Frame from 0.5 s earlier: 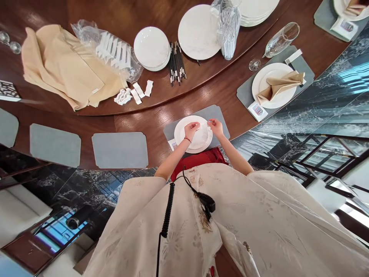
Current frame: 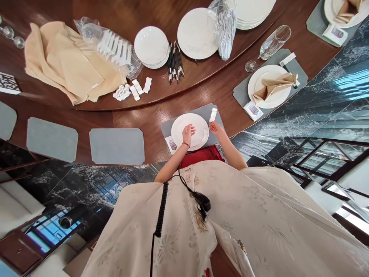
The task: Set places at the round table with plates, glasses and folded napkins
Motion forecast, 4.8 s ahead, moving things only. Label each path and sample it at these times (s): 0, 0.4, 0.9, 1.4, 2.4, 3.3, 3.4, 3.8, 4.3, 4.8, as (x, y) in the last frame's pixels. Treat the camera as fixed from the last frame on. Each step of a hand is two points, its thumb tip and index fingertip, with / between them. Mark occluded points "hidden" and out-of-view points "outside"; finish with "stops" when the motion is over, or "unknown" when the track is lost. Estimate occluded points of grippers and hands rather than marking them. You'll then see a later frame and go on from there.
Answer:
left hand: (192, 122)/(194, 124) (180, 124)/(186, 126) (178, 124)/(183, 126) (183, 123)/(185, 125) (165, 107)/(166, 108) (164, 122)/(164, 124) (166, 123)/(166, 125) stops

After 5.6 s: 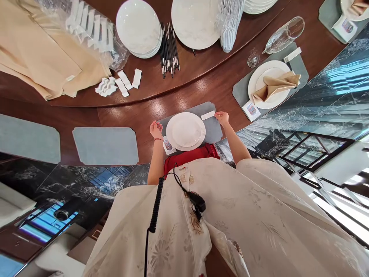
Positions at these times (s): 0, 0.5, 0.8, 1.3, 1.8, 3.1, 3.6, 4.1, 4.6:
left hand: (155, 122)/(156, 121) (156, 124)/(157, 123) (155, 125)/(156, 126) (156, 128)/(157, 128) (156, 127)/(158, 127) (157, 128)/(158, 129) (147, 107)/(148, 107) unknown
right hand: (214, 114)/(214, 115) (215, 114)/(211, 114) (217, 115)/(214, 115) (213, 117)/(212, 116) (214, 116)/(212, 115) (216, 114)/(216, 114) (207, 97)/(206, 97) (180, 68)/(182, 63) (178, 65)/(182, 63)

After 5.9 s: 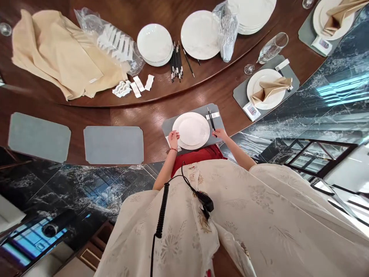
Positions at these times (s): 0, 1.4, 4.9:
left hand: (176, 130)/(176, 131) (175, 127)/(174, 127) (149, 100)/(153, 104)

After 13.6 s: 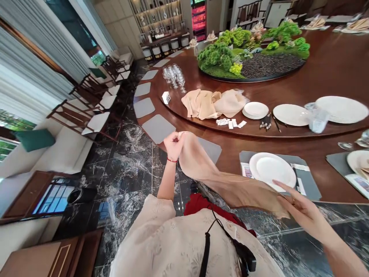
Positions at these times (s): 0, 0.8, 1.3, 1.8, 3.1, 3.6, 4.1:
beige cloth napkin: (225, 183) (186, 131) (188, 133) (207, 123) (204, 153) (203, 153) (201, 150)
left hand: (187, 131)/(182, 141) (185, 121)/(194, 123) (170, 111)/(175, 117) (184, 99)/(185, 107) (191, 171)/(190, 172) unknown
right hand: (263, 189)/(253, 185) (182, 119)/(190, 125) (209, 141)/(222, 145) (229, 109)/(237, 107) (217, 174)/(217, 178) (212, 171)/(215, 174) (211, 166)/(214, 166)

